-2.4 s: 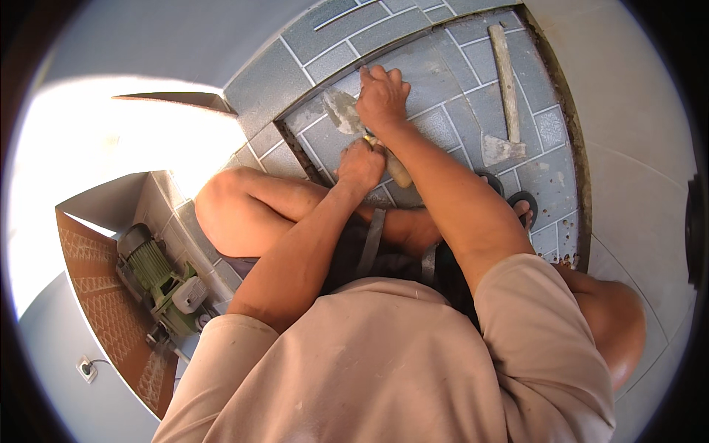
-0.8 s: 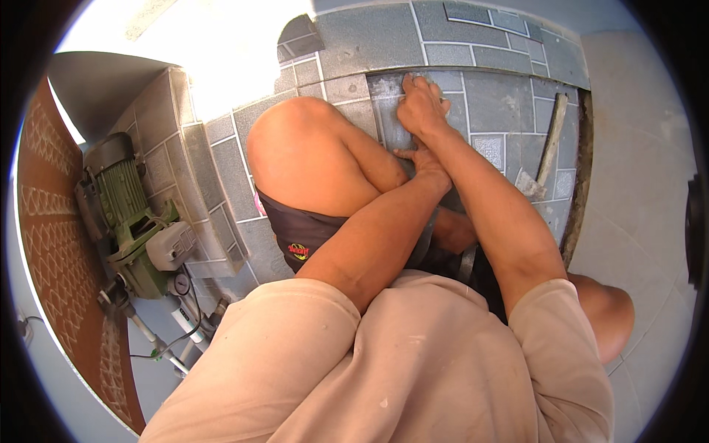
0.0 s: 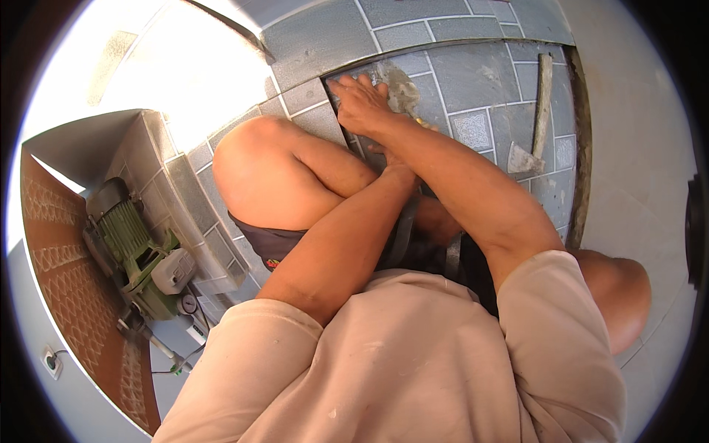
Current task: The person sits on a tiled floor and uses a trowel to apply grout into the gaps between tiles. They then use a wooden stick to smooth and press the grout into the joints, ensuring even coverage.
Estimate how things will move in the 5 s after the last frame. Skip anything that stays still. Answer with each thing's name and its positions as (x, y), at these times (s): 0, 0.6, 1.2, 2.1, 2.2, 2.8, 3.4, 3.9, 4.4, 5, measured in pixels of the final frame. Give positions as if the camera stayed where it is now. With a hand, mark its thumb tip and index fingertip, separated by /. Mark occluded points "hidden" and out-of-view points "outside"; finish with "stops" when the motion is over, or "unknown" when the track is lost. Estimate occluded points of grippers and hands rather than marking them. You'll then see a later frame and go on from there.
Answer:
pointed trowel with wooden handle: (417, 116) (402, 110) (402, 109) (392, 119) stops
left hand: (434, 146)/(424, 125) (426, 141)/(414, 125) (418, 134)/(413, 124) (409, 125)/(389, 129) stops
right hand: (348, 107)/(333, 85) (348, 98)/(327, 85) (346, 100)/(326, 88) (491, 56)/(496, 43) (491, 54)/(493, 41) (483, 52)/(479, 38) (481, 47)/(474, 37) (486, 46)/(479, 36) (486, 46)/(476, 38) (481, 58)/(476, 44)

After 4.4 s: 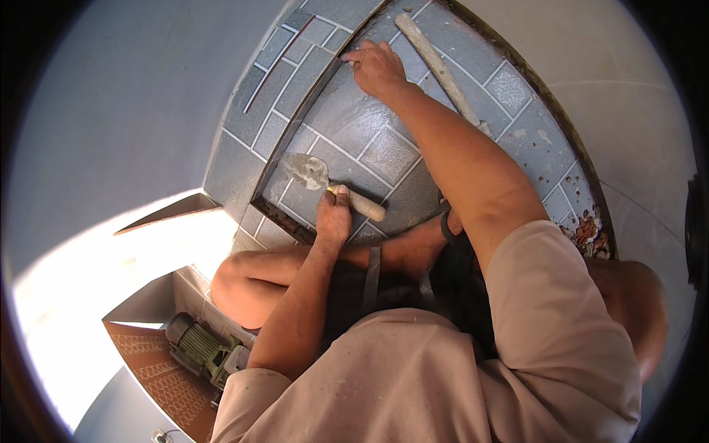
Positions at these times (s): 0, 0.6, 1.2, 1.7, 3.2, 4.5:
right hand: (354, 61)/(343, 61) (361, 75)/(347, 67) (355, 86)/(339, 74) (359, 65)/(346, 55) (358, 61)/(346, 56) (347, 86)/(340, 72)

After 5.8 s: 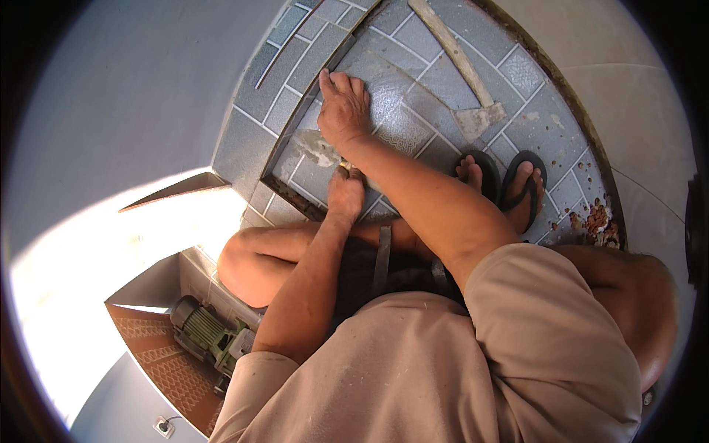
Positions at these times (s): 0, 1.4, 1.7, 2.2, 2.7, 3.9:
pointed trowel with wooden handle: (340, 162) hidden (338, 138) (345, 150) (335, 157) (357, 148)
left hand: (353, 161)/(349, 167) (386, 165)/(364, 153) (381, 158)/(367, 142) (356, 148)/(351, 154) (353, 149)/(356, 165) (381, 160)/(370, 161)
right hand: (327, 101)/(323, 74) (312, 145)/(310, 105) (284, 182)/(291, 172) (625, 73)/(634, 76) (599, 204)/(592, 203) (349, 131)/(358, 127)

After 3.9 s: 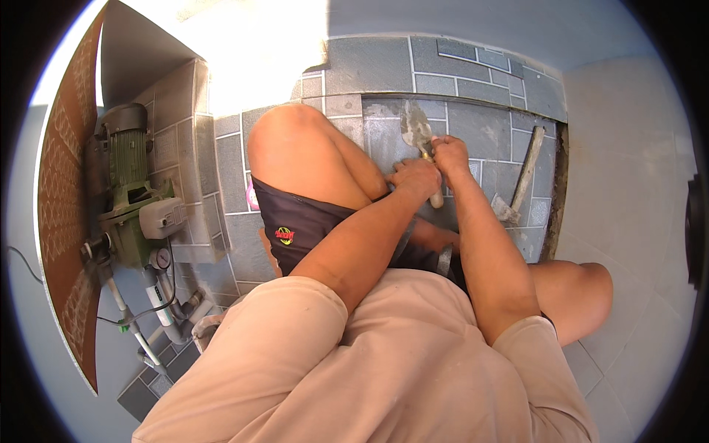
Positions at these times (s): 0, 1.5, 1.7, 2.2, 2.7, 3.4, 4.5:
hammer with wooden handle: (525, 177) (500, 138) (494, 129) (479, 127) (473, 120) (506, 125) (526, 147)
right hand: (435, 138)/(437, 142) (513, 147)/(498, 125) (509, 139)/(496, 119) (491, 136)/(481, 120) (487, 134)/(486, 123) (517, 142)/(519, 133) (541, 150)/(542, 138)

